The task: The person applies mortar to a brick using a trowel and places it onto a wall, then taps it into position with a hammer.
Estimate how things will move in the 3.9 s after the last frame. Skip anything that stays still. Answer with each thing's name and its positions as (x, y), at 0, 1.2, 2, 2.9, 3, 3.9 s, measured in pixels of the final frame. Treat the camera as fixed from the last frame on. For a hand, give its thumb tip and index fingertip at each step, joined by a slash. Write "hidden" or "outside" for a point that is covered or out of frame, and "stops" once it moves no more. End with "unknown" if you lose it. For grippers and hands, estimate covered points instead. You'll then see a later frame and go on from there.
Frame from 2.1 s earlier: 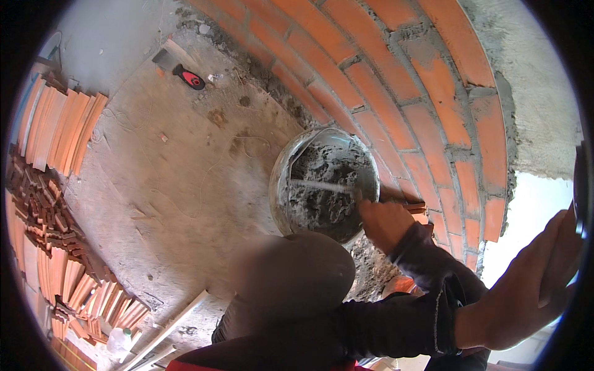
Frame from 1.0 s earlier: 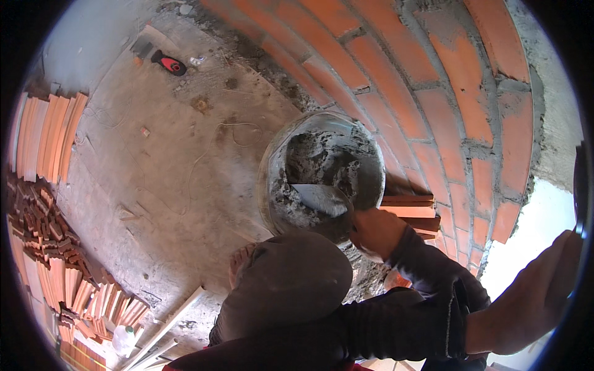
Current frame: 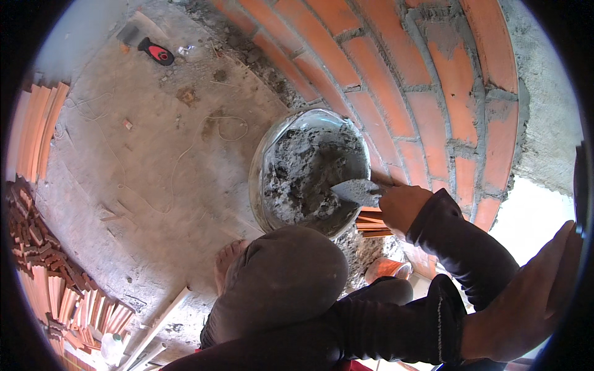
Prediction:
metal trowel with wooden handle: (364, 193) (364, 209) (357, 120) (370, 129) (372, 145) (348, 160)
long orange brick tile: hidden (235, 157) (234, 180) (238, 177) (237, 176) (222, 178)
right hand: (389, 213)/(394, 214) (382, 216)/(392, 210) (402, 162)/(399, 138) (392, 172)/(401, 153) (392, 183)/(397, 165) (373, 209)/(375, 202)

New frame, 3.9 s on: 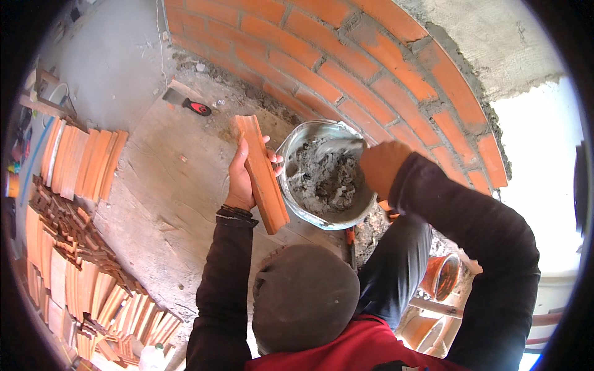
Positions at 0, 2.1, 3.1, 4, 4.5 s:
metal trowel with wooden handle: (347, 145) (367, 208) (376, 179) (374, 181) (363, 164)
left hand: (238, 138)/(268, 138) (246, 129)/(264, 135) (254, 135)/(272, 138) stops
right hand: (378, 176)/(380, 173) (391, 221)/(388, 214) (403, 191)/(411, 190) (398, 187)/(400, 183) (381, 175)/(384, 172)

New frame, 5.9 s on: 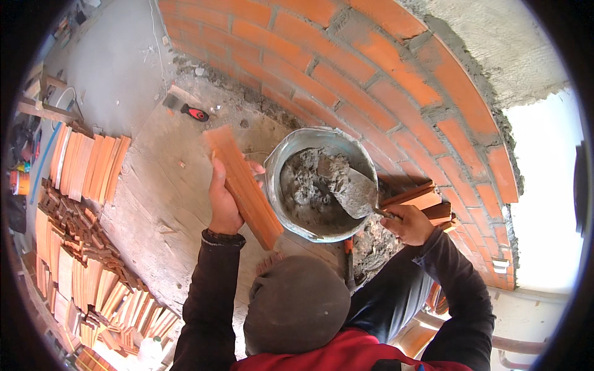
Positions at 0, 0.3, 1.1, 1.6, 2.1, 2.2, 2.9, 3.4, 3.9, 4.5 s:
metal trowel with wooden handle: (358, 196) (372, 193) (354, 197) (368, 188) (369, 192) (373, 178) (348, 161) (344, 175) (344, 186) (335, 186)
long orange brick tile: (244, 188) (265, 170) (312, 179) (306, 180) (276, 188) (265, 188) (264, 193) stops
left hand: (213, 159)/(243, 150) (216, 156)/(257, 134) (274, 161)/(311, 147) (266, 159)/(304, 145) (237, 167)/(268, 153) (227, 167)/(256, 153) (227, 169)/(253, 158) (228, 169)/(256, 159) (229, 171)/(257, 160) (232, 171)/(260, 159)
right hand: (382, 223)/(387, 225) (390, 247)/(383, 237) (346, 262)/(352, 232) (372, 259)/(365, 250) (398, 237)/(395, 237) (400, 214)/(402, 210) (377, 185)/(379, 183) (370, 196)/(373, 193) (366, 203)/(370, 200) (354, 204)/(359, 201)

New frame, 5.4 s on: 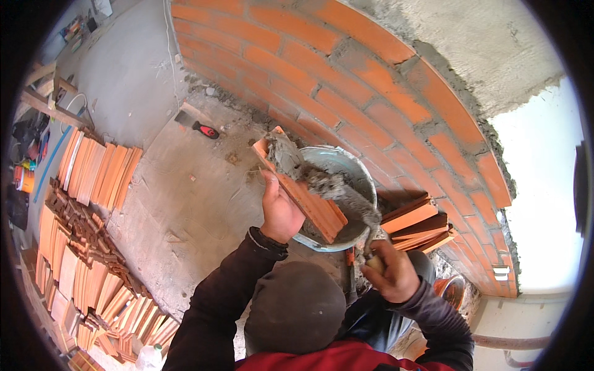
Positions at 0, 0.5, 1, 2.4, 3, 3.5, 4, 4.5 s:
metal trowel with wooden handle: (360, 208) (358, 211) (360, 206) (349, 219) (340, 218) (366, 213) (370, 229) (374, 232)
long orange brick tile: (302, 187) (309, 190) (293, 188) (271, 203) (272, 202) (282, 190) (292, 189) (295, 190)
left hand: (265, 169)/(295, 153) (273, 171)/(302, 154) (258, 172)/(285, 156) (234, 185)/(260, 174) (234, 186)/(258, 172) (244, 172)/(268, 156) (255, 169)/(282, 151) (260, 167)/(291, 153)
right hand: (367, 273)/(370, 255) (354, 274)/(364, 253) (379, 271)/(383, 271) (360, 220)/(373, 231) (356, 227)/(365, 241) (387, 252)/(386, 258) (376, 282)/(382, 272) (382, 288)/(389, 278)

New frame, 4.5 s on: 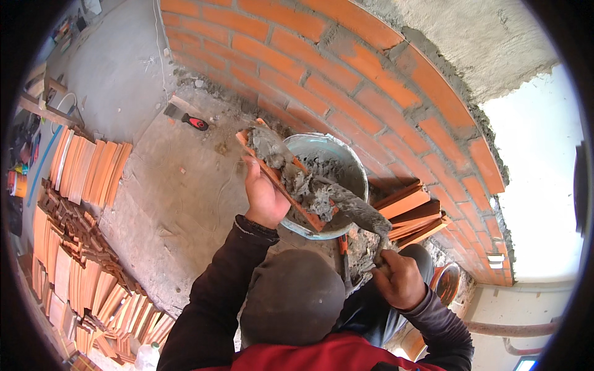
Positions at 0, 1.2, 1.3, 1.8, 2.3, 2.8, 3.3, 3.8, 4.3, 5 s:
metal trowel with wooden handle: (367, 216) (368, 178) (375, 175) (375, 202) (375, 188) (378, 135) (371, 166) (349, 159) (370, 175) (401, 195)
long orange brick tile: (285, 176) (316, 179) (314, 178) (309, 179) (305, 172) (318, 171) (316, 172) (318, 170) (300, 146) (284, 144)
left hand: (250, 154)/(280, 139) (292, 138)/(324, 140) (289, 138)/(319, 138) (281, 141)/(308, 139) (282, 131)/(310, 132) (297, 135)/(327, 139) (292, 137)/(321, 139) (297, 120)/(324, 124) (261, 104)/(297, 97) (244, 107)/(276, 94)
right hand: (377, 273)/(384, 263) (400, 203)/(402, 210) (405, 203)/(406, 209) (415, 216)/(411, 216) (407, 211)/(417, 211) (406, 170)/(413, 172) (403, 183)/(407, 195) (361, 199)/(369, 186) (380, 200)/(387, 198) (435, 218)/(439, 204)

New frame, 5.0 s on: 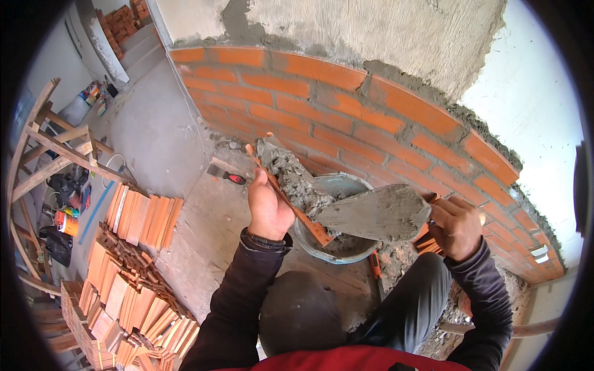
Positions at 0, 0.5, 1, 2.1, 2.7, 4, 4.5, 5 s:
metal trowel with wooden handle: (394, 212) (364, 206) (396, 202) (360, 227) hidden (452, 240) stops
long orange brick tile: (293, 189) (311, 194) (302, 191) (303, 180) (489, 171) (521, 213) (523, 211) (523, 207)
left hand: (259, 167)/(280, 153) (278, 163)/(302, 155) (276, 168)/(293, 161) (276, 158)/(293, 143) (472, 143)/(486, 131) (506, 201)/(505, 180) (508, 198)/(505, 176) (509, 195)/(505, 182)
right hand: (434, 226)/(431, 212) (381, 236)/(381, 224) (400, 236)/(405, 230) (385, 233)/(386, 223) (505, 253)/(513, 210) (533, 234)/(535, 217) (534, 232)/(543, 215) (535, 223)/(547, 218)

